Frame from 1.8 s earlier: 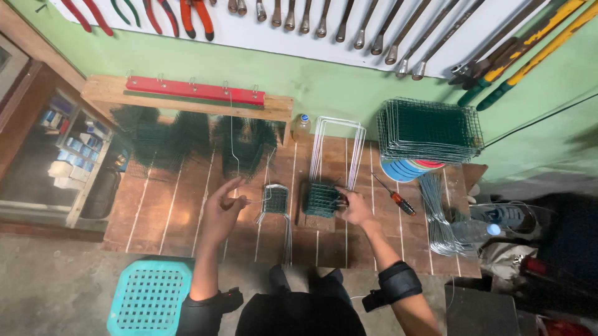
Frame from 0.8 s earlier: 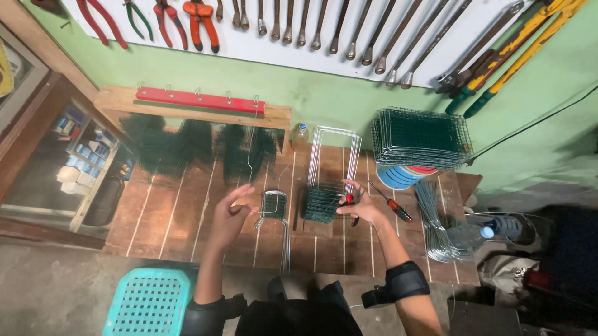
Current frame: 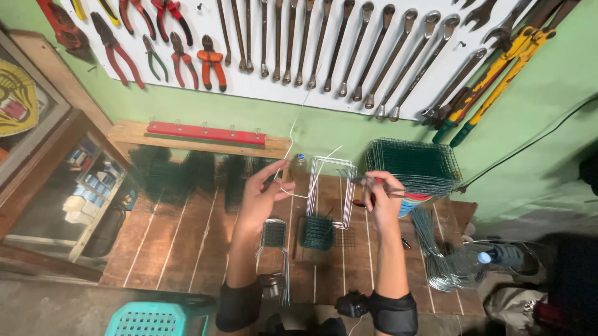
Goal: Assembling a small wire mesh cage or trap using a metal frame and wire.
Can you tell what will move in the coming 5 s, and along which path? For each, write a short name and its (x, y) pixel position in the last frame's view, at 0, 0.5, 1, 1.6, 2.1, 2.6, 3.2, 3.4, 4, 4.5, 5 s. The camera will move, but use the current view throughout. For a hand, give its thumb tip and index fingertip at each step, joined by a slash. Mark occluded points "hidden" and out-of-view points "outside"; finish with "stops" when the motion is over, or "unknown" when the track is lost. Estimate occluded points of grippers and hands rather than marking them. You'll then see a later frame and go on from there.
bent silver wire frame with long tail: (297, 183) (331, 194) (331, 198) (325, 200) (319, 199) (316, 195) (310, 193) stops
small green wire mesh piece: (354, 181) (349, 187) (334, 186) (328, 187) (322, 187) (320, 183) stops
red and black handled pliers: (376, 189) (364, 198) (361, 200) (355, 202) (349, 205) (345, 203) (349, 203) stops
left hand: (279, 182)/(284, 161) (311, 193)/(317, 174) (311, 196)/(315, 176) (307, 195)/(311, 175) (294, 184)/(303, 171) (307, 190)/(297, 166) (315, 200)/(303, 168) (317, 203)/(306, 170) (319, 208)/(308, 173) (315, 216)/(310, 176) (309, 211)/(302, 171)
right hand: (371, 180)/(368, 175) (391, 196)/(370, 189) (348, 195)/(360, 177) (338, 197)/(346, 188) (330, 200)/(335, 196) (328, 196)/(333, 193) (335, 193)/(337, 188) (336, 194)/(340, 188) (334, 193)/(338, 188) (336, 193)/(336, 189) (339, 195)/(341, 190)

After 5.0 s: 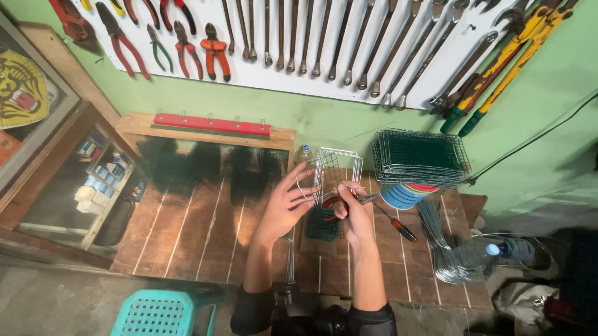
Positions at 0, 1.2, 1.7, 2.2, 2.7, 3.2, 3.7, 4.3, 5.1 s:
bent silver wire frame with long tail: (312, 183) (309, 180) (310, 176) (304, 184) (308, 184) (307, 184) (307, 183) (307, 184) (324, 189)
red and black handled pliers: (351, 201) (349, 200) (347, 198) (344, 201) (348, 204) (350, 201) (352, 199) (355, 202) (369, 201)
left hand: (311, 204)/(303, 163) (313, 196)/(286, 157) (309, 187)/(296, 163) (308, 188)/(302, 171) (313, 194)/(303, 169) (312, 194)/(302, 168) (315, 199)/(306, 167) (314, 201)/(302, 165) (317, 210)/(313, 169)
right hand: (342, 188)/(344, 183) (337, 188)/(338, 185) (335, 186)/(336, 184) (336, 187)/(332, 188) (348, 185)/(338, 181) (337, 190)/(336, 180) (338, 191)/(341, 178) (340, 198)/(340, 184) (351, 209)/(346, 196)

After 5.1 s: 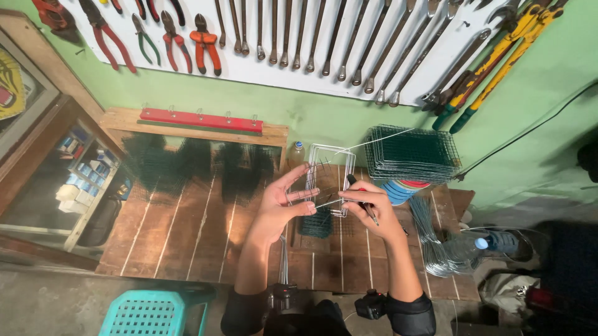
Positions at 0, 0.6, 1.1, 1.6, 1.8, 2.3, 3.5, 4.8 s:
bent silver wire frame with long tail: (318, 187) (326, 184) (327, 177) (323, 176) (321, 179) (317, 183) stops
small green wire mesh piece: (317, 183) (325, 180) (327, 170) (323, 171) (323, 173) (319, 180) (322, 184) (323, 183)
red and black handled pliers: (363, 199) (370, 195) (377, 193) (355, 211) (360, 212) (353, 214) (354, 215) (349, 211)
left hand: (311, 208)/(307, 167) (316, 203)/(314, 167) (319, 194)/(317, 159) (317, 193)/(308, 159) (316, 196)/(307, 162) (311, 203)/(302, 169) (311, 206)/(309, 175) (313, 204)/(311, 176)
right hand: (345, 207)/(340, 194) (350, 201)/(348, 192) (354, 189)/(351, 182) (347, 202)/(343, 200) (359, 199)/(355, 212) (350, 205)/(340, 202) (345, 208)/(344, 208) (343, 203)/(342, 214)

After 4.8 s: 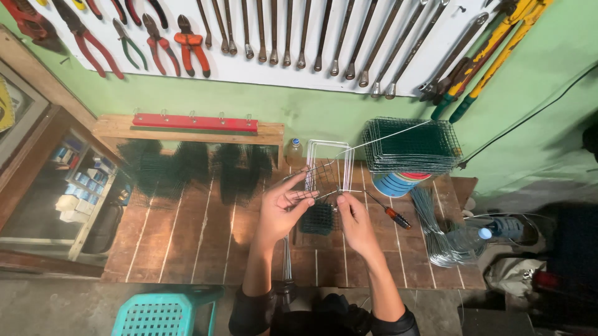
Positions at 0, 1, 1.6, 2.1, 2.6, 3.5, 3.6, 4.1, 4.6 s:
bent silver wire frame with long tail: (316, 181) (322, 188) (320, 178) (321, 179) (321, 185) (320, 178) (320, 178) (327, 182) (331, 183)
small green wire mesh piece: (318, 178) (323, 185) (322, 171) (323, 175) (322, 182) (322, 173) (322, 172) (328, 177) (332, 178)
red and black handled pliers: (347, 205) (351, 204) (363, 192) (348, 206) (349, 206) (350, 198) (352, 198) (360, 196) (359, 199)
left hand: (309, 200)/(305, 172) (313, 209)/(310, 172) (319, 200)/(304, 162) (319, 197)/(316, 173) (321, 198)/(323, 178) (323, 200)/(310, 164) (324, 200)/(311, 162) (324, 203)/(315, 167) (332, 204)/(318, 168)
right hand: (340, 198)/(339, 208) (344, 204)/(350, 195) (356, 190)/(356, 181) (353, 191)/(339, 202) (354, 190)/(339, 203) (360, 190)/(346, 202) (361, 191)/(345, 199) (371, 199)/(352, 191) (376, 198)/(355, 198)

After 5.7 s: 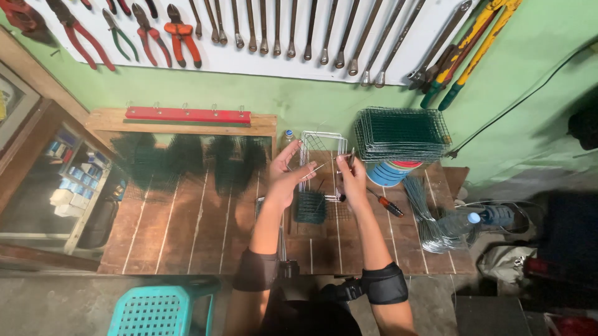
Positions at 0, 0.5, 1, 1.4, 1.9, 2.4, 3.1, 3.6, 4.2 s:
bent silver wire frame with long tail: (322, 157) (319, 140) (320, 139) (319, 139) (322, 135) (319, 156) (323, 172) (339, 193) (336, 172)
small green wire mesh piece: (322, 151) (319, 139) (320, 137) (318, 137) (321, 134) (320, 149) (324, 168) (343, 188) (341, 162)
red and black handled pliers: (348, 174) (348, 161) (340, 157) (336, 153) (340, 150) (349, 171) (356, 188) (375, 191) (359, 192)
left hand: (310, 166)/(297, 141) (315, 149)/(307, 129) (316, 144)/(307, 129) (314, 142)/(305, 130) (317, 139)/(310, 124) (317, 165)/(307, 139) (324, 186)/(312, 157) (324, 194)/(322, 175) (332, 182)/(321, 167)
right hand: (340, 158)/(339, 163) (339, 146)/(341, 150) (329, 146)/(330, 143) (326, 146)/(326, 143) (328, 140)/(330, 138) (342, 159)/(345, 156) (350, 177)/(347, 177) (366, 178)/(364, 179) (347, 183)/(349, 188)

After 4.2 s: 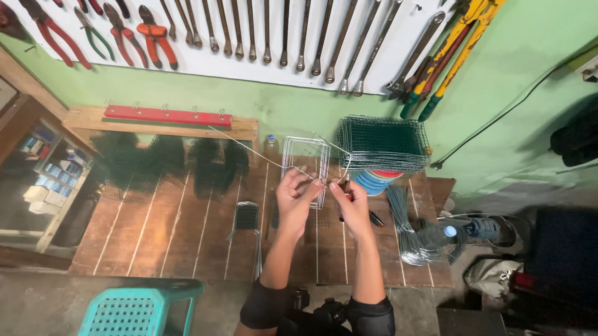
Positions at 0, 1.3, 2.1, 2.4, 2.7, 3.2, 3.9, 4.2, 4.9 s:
bent silver wire frame with long tail: (322, 173) (314, 163) (302, 157) (302, 157) (303, 157) (305, 154) (297, 156) stops
small green wire mesh piece: (327, 163) (315, 153) (303, 147) (304, 146) (305, 147) (307, 144) (299, 146) stops
red and black handled pliers: (346, 194) (340, 186) (338, 183) (333, 189) (333, 189) (333, 184) (325, 179) (324, 176) (327, 166)
left hand: (317, 182)/(307, 168) (306, 179)/(301, 173) (295, 169)/(290, 161) (295, 170)/(292, 162) (296, 169)/(293, 161) (295, 167)/(289, 160) (288, 166)/(281, 160) (286, 167)/(275, 160) (284, 165)/(273, 159)
right hand: (333, 184)/(335, 189) (326, 181)/(325, 182) (325, 176)/(330, 168) (325, 183)/(320, 167) (330, 186)/(322, 170) (331, 188)/(320, 169) (323, 184)/(311, 165) (317, 184)/(305, 165) (314, 167)/(304, 162)

